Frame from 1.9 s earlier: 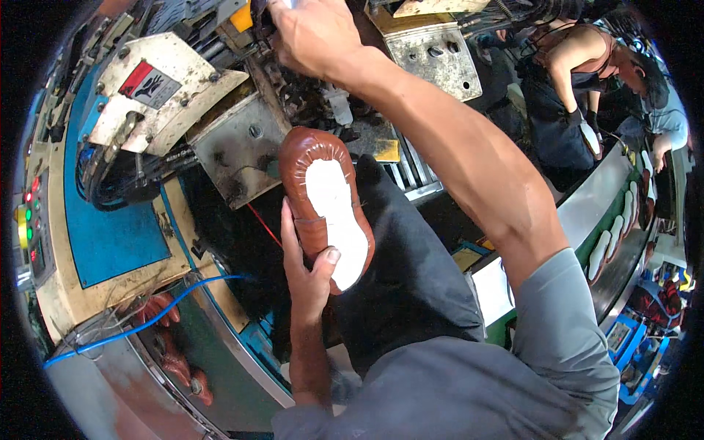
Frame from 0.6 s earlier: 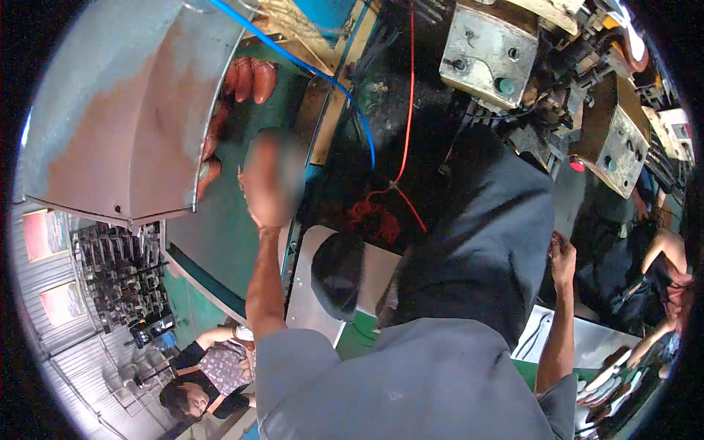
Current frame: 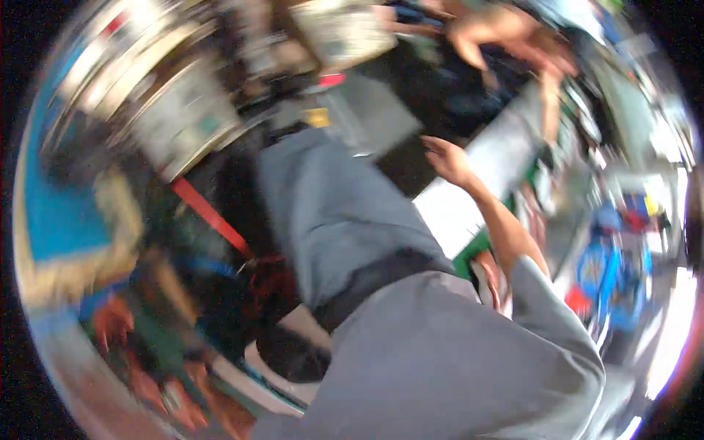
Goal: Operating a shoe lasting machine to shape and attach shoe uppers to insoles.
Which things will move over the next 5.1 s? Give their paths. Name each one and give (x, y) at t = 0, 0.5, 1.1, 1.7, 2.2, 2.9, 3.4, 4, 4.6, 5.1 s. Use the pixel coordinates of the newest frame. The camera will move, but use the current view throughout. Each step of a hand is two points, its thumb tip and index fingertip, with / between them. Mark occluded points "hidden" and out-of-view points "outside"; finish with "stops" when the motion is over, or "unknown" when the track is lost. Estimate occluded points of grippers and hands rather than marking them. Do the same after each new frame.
brown leather shoe with white insole: hidden (483, 286) (479, 231) (402, 198) (404, 198) (395, 197) (397, 196) (381, 203) (370, 177) (364, 178)
left hand: (179, 348)/(173, 340) (170, 234)/(164, 219) (471, 175)/(478, 152) (375, 135)/(371, 125) (381, 138)/(375, 126) (363, 146)/(359, 134) (367, 148)/(360, 135) (338, 166)/(350, 153) (336, 145)/(318, 136) (316, 144)/(314, 141)
right hand: (432, 157)/(428, 141) (479, 307)/(486, 303) (479, 241)/(481, 231) (391, 154)/(388, 135) (399, 148)/(400, 144) (384, 158)/(377, 138) (382, 160)/(378, 135) (391, 152)/(367, 150) (396, 234)/(376, 202) (399, 231)/(375, 208)

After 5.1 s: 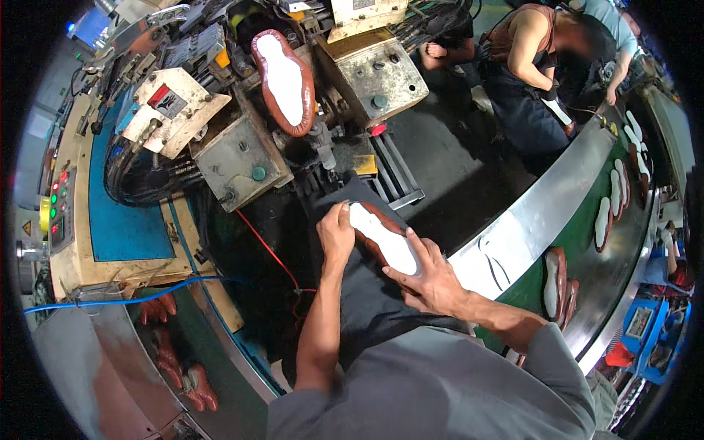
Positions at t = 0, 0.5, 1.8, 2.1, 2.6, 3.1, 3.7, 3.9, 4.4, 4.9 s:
brown leather shoe with white insole: (284, 82) (284, 82) (274, 202) (273, 187) (325, 208) (366, 251) stops
brown leather shoe with white insole: (384, 240) (405, 172) (266, 57) (252, 60) hidden hidden hidden hidden hidden hidden
metal lasting pliers: (492, 264) (492, 264) (492, 264) (492, 264) (492, 262) (492, 259) (412, 229) (387, 219) (380, 216) (363, 203)
left hand: (345, 206)/(345, 201) (254, 96)/(272, 92) (292, 238)/(245, 208) (292, 226)/(248, 199) (328, 233)/(297, 209) (366, 264)/(340, 235) (368, 228)/(342, 198) (370, 231)/(341, 199) (369, 227)/(345, 201) (362, 224)/(344, 202)
right hand: (410, 290)/(386, 270) (415, 237)/(401, 199) (267, 105)/(254, 70) (258, 68)/(255, 43) (251, 56)/(248, 36) (489, 264)/(503, 247) (418, 245)/(425, 250) (397, 234)/(407, 237) (390, 231)/(404, 232) (378, 215)/(386, 212)

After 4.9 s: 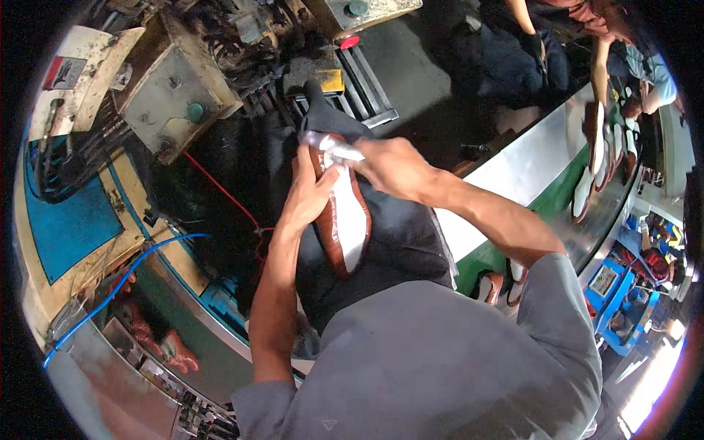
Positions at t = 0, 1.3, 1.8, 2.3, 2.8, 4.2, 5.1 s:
brown leather shoe with white insole: (342, 207) (330, 215) (280, 260) (199, 360) (217, 375) hidden hidden
brown leather shoe with white insole: hidden hidden outside outside outside (333, 200) (328, 202)
metal lasting pliers: (336, 147) (331, 150) (334, 142) (336, 153) (320, 172) (355, 140) (343, 71)
left hand: (330, 165)/(307, 137) (352, 218)/(307, 186) (308, 248)/(270, 216) (224, 349)/(215, 360) (192, 282)/(187, 275) (346, 210)/(304, 176) (338, 217)/(298, 184)
right hand: (355, 161)/(364, 156) (366, 155)/(362, 139) (355, 171)/(354, 156) (365, 166)/(362, 153) (347, 186)/(349, 174) (382, 162)/(381, 146) (349, 115)/(354, 95)

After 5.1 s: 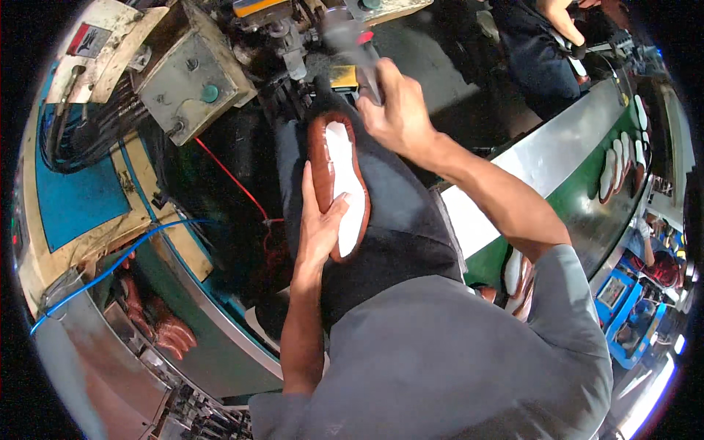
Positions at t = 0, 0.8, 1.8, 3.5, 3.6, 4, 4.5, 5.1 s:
brown leather shoe with white insole: (339, 185) (337, 188) (327, 193) hidden hidden hidden hidden hidden
brown leather shoe with white insole: (484, 293) (484, 293) (484, 293) (484, 293) (484, 293) (508, 326) (546, 259) (400, 205)
metal lasting pliers: (357, 55) (341, 119) (403, 115) hidden (482, 212) stops
left hand: (348, 198)/(311, 165) (342, 195)/(307, 166) (322, 212)/(311, 172) (255, 186)/(254, 172) (275, 162)/(276, 146) (337, 159)/(345, 145) (473, 170)/(482, 149) (370, 132)/(377, 126)
right hand: (362, 95)/(367, 77) (375, 133)/(374, 125) (409, 150)/(415, 133) (524, 331)/(523, 332) (470, 349)/(474, 345) (447, 319)/(474, 319) (513, 240)/(521, 233) (387, 208)/(396, 169)

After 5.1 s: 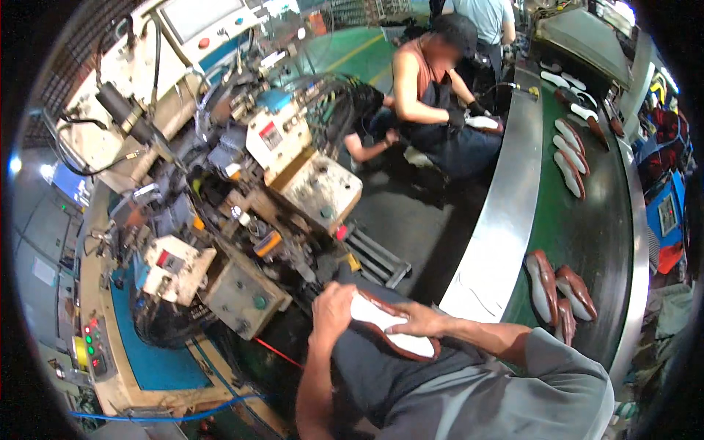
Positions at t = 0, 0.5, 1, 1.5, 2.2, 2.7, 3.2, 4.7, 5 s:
brown leather shoe with white insole: (391, 324) (391, 324) (380, 306) (364, 308) (236, 211) (236, 212) (228, 219) (212, 197) (212, 197)
left hand: (352, 292)/(354, 287) (356, 292)/(354, 288) (341, 285)/(340, 286) (333, 295)/(335, 295) (336, 280)/(330, 277) (321, 306)/(317, 300) (321, 309)/(318, 305) (310, 303)/(310, 300) (314, 297)/(314, 293)
right hand: (388, 332)/(389, 307) (383, 331)/(385, 311) (403, 348)/(377, 325) (402, 344)/(375, 331) (277, 246)/(250, 223) (265, 245)/(242, 226) (257, 263)/(236, 236) (500, 285)/(502, 275) (586, 381)/(594, 378)

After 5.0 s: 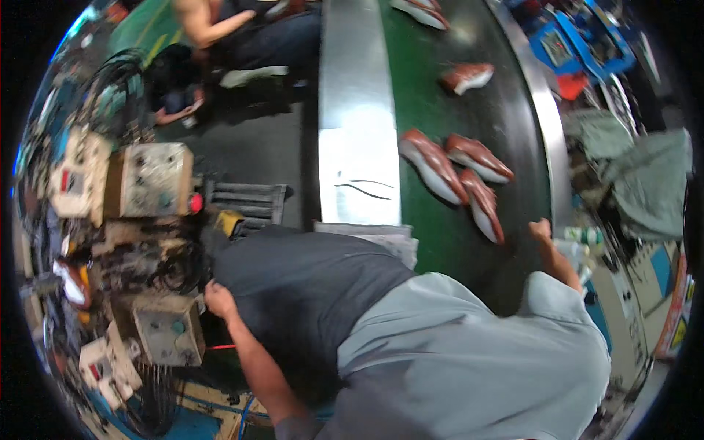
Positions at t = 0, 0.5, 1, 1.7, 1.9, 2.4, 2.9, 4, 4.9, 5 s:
brown leather shoe with white insole: (73, 284) (73, 284) (73, 284) (73, 284) (73, 284) (73, 284) (73, 284) (73, 284) (182, 390) (195, 388)
brown leather shoe with white insole: (482, 206) (466, 198) (420, 139) (282, 287) (285, 287) (280, 275) (261, 272) (255, 264) (95, 282) (94, 283)
left hand: (212, 287)/(210, 282) (205, 282)/(202, 279) (225, 206)/(214, 190) (223, 286)/(219, 277) (224, 286)/(217, 279) (232, 273)/(217, 268) (216, 280)/(215, 275) (202, 292)/(191, 283) (195, 393)/(178, 375) (213, 391)/(195, 380)
right hand: (525, 220)/(532, 214) (456, 222)/(474, 212) (427, 164)/(421, 155) (245, 295)/(225, 262) (243, 295)/(223, 266) (273, 293)/(243, 264) (311, 290)/(275, 300) (304, 284)/(267, 286) (134, 304)/(107, 301) (135, 307)/(106, 302)

